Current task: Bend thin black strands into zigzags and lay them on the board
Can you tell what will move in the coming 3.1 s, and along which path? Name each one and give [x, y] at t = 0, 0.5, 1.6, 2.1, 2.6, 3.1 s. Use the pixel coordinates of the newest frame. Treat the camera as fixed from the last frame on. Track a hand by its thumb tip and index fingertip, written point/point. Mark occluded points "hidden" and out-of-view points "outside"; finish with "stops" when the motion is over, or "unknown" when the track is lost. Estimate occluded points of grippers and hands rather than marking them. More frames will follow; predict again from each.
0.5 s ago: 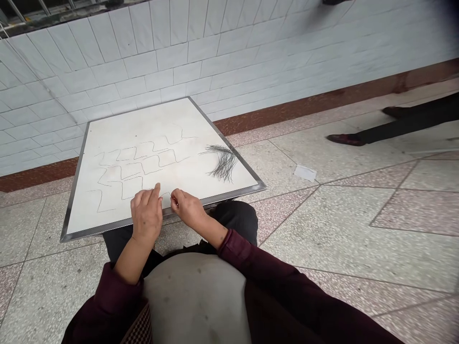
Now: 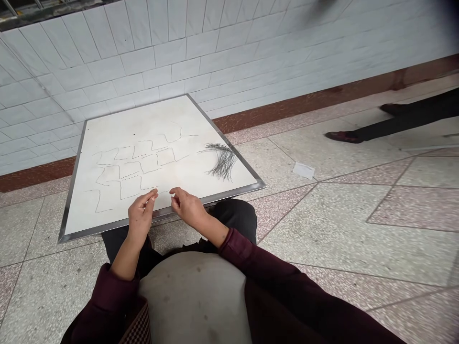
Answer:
thin black strand: [163, 194] [159, 186] [162, 187] [161, 185] [162, 192] [162, 193]
left hand: [155, 197]/[157, 191] [148, 188]/[147, 179] [155, 197]/[164, 181] [151, 194]/[142, 183] [173, 202]/[168, 194] [170, 204]/[166, 194]
right hand: [174, 199]/[171, 194] [169, 189]/[167, 184] [168, 192]/[167, 193] [172, 183]/[171, 184] [165, 187]/[166, 187] [163, 187]/[162, 186]

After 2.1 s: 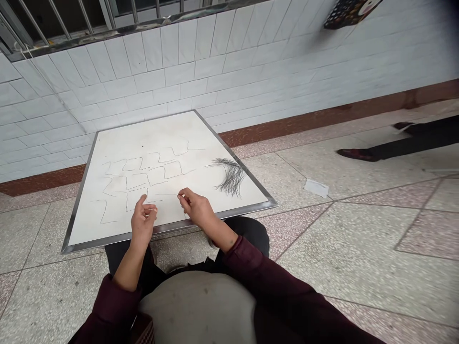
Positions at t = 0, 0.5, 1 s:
left hand: [158, 207]/[149, 195] [180, 218]/[175, 208] [177, 219]/[172, 207]
right hand: [179, 197]/[178, 197] [172, 201]/[173, 201] [170, 201]/[169, 200]

